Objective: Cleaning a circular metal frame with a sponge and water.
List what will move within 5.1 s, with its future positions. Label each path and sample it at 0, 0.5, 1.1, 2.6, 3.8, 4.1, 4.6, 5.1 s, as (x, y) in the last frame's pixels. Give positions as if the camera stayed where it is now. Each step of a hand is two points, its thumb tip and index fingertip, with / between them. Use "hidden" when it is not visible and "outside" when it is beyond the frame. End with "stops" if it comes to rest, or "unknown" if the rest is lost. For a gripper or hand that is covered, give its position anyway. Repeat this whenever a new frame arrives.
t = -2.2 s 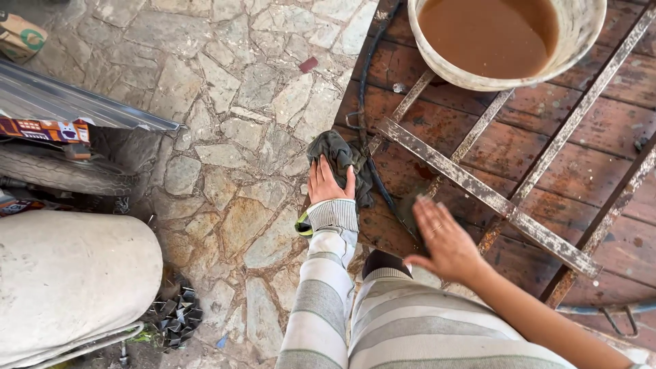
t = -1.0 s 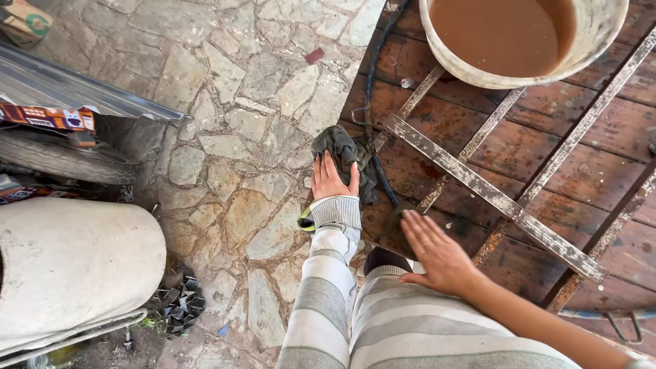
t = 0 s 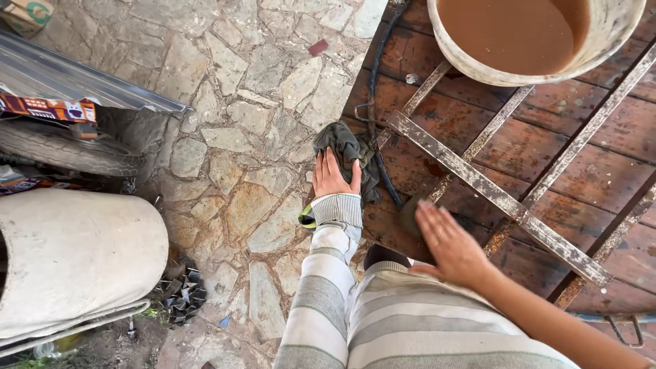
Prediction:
dark scouring sponge: (415, 217) (403, 217) (406, 208) (420, 211) (409, 221) (401, 215) (424, 204) (404, 214)
right hand: (408, 275)/(416, 214) (392, 271)/(400, 209) (392, 260)/(406, 199) (408, 269)/(420, 206) (389, 274)/(398, 210) (392, 270)/(399, 208) (407, 257)/(424, 196) (391, 270)/(401, 207)

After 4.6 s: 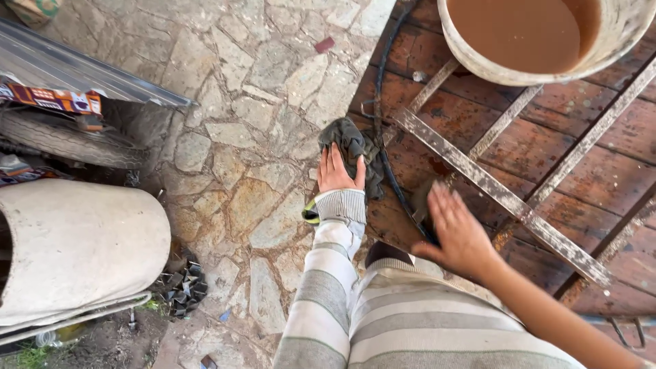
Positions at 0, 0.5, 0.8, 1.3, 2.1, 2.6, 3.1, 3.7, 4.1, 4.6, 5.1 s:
dark scouring sponge: (427, 202) (408, 212) (406, 209) (429, 200) (411, 210) (431, 196) (413, 214) (415, 204) (410, 217) (432, 189) (407, 218)
right hand: (409, 255)/(428, 194) (393, 267)/(404, 204) (393, 261)/(405, 202) (413, 257)/(432, 196) (395, 260)/(409, 204) (409, 248)/(432, 189) (394, 266)/(405, 204) (398, 255)/(415, 198) (396, 272)/(407, 211) (407, 233)/(431, 179) (397, 268)/(406, 208)

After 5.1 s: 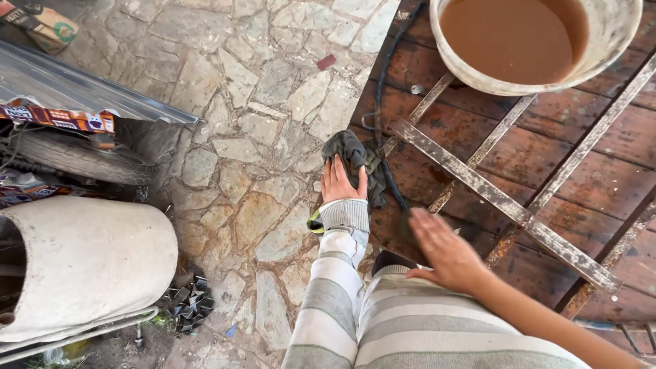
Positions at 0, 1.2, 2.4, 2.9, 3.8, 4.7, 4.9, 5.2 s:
dark scouring sponge: (412, 229) (415, 213) (434, 203) (414, 232) (417, 219) (426, 216) (428, 224) (433, 220)
right hand: (403, 279)/(410, 219) (398, 262)/(414, 205) (407, 247)/(433, 193) (401, 289)/(410, 225) (402, 271)/(415, 210) (414, 268)/(424, 205) (420, 279)/(424, 214) (425, 274)/(432, 210)

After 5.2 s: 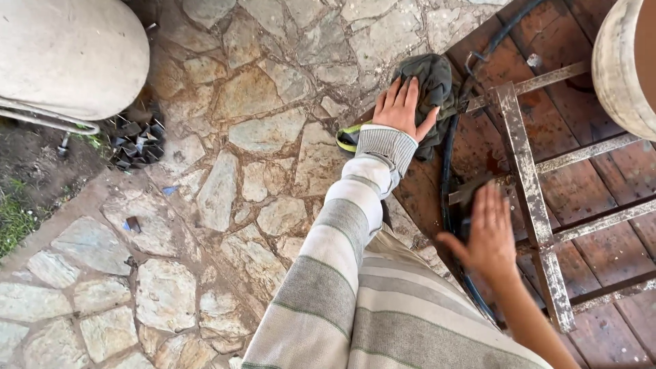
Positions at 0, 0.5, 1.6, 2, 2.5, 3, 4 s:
dark scouring sponge: (476, 199) (441, 206) (466, 195) (452, 211) (464, 196) (466, 203) (475, 200)
right hand: (434, 242)/(480, 189) (404, 255)/(440, 199) (424, 230)/(467, 184) (410, 254)/(444, 202) (424, 233)/(463, 185) (430, 244)/(467, 194) (435, 238)/(473, 189)

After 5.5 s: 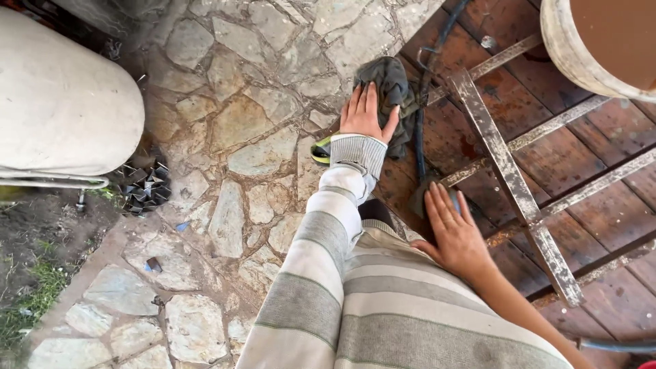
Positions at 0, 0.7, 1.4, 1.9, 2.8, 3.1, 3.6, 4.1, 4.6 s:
dark scouring sponge: (432, 200) (439, 202) (461, 182) (431, 189) (439, 193) (437, 190) (452, 193) (458, 177) (461, 178)
right hand: (405, 247)/(424, 193) (413, 243)/(434, 194) (423, 219)/(461, 174) (395, 236)/(428, 184) (410, 237)/(433, 189) (406, 240)/(431, 189) (423, 236)/(450, 185) (422, 218)/(457, 169) (426, 216)/(458, 171)

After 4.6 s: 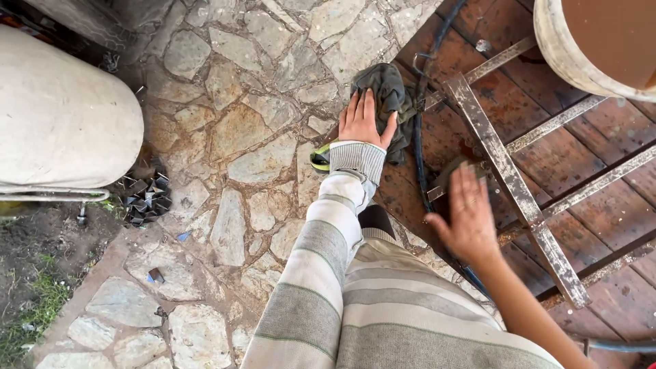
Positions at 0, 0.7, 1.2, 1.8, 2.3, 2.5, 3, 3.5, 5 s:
dark scouring sponge: (458, 178) (439, 191) (455, 187) (464, 183) (465, 184) (451, 194) (452, 188) (476, 180) (436, 196)
right hand: (425, 217)/(454, 172) (415, 230)/(444, 181) (418, 235)/(442, 187) (422, 228)/(448, 183) (423, 227)/(447, 186) (420, 232)/(437, 193) (419, 226)/(435, 189) (433, 217)/(457, 178) (407, 233)/(414, 197)

